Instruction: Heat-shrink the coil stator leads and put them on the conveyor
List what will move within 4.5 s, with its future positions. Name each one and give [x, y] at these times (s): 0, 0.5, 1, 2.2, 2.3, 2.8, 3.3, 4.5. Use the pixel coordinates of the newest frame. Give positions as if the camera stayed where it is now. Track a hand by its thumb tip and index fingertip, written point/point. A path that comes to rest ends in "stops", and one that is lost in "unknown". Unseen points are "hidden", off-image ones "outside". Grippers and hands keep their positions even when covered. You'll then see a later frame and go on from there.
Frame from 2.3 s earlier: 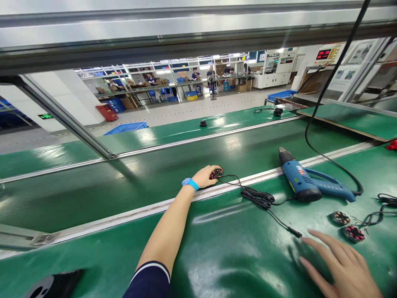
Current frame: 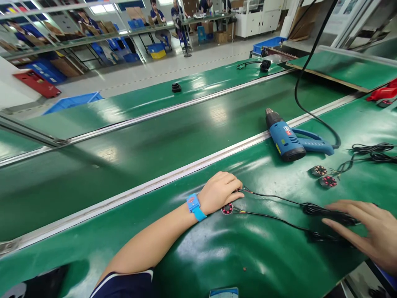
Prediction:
copper coil stator with black cable: [239, 189] [239, 187] [238, 186] [249, 188] [251, 189] [250, 188] [250, 188] [251, 194]
red coil stator with black cable: [228, 209] [228, 209] [228, 209] [248, 202] [249, 202] [250, 204] [256, 210] [252, 212]
left hand: [244, 197]/[238, 190] [246, 192]/[242, 191] [241, 192]/[237, 187] [249, 208]/[248, 201] [251, 211]/[250, 202] [252, 211]/[247, 204] [257, 215]/[255, 206] [253, 202]/[252, 199]
right hand: [329, 222]/[326, 209] [278, 201]/[277, 194] [253, 191]/[251, 191] [366, 219]/[359, 204] [350, 214]/[345, 201] [260, 202]/[255, 203] [262, 203]/[262, 208] [257, 188]/[256, 193]

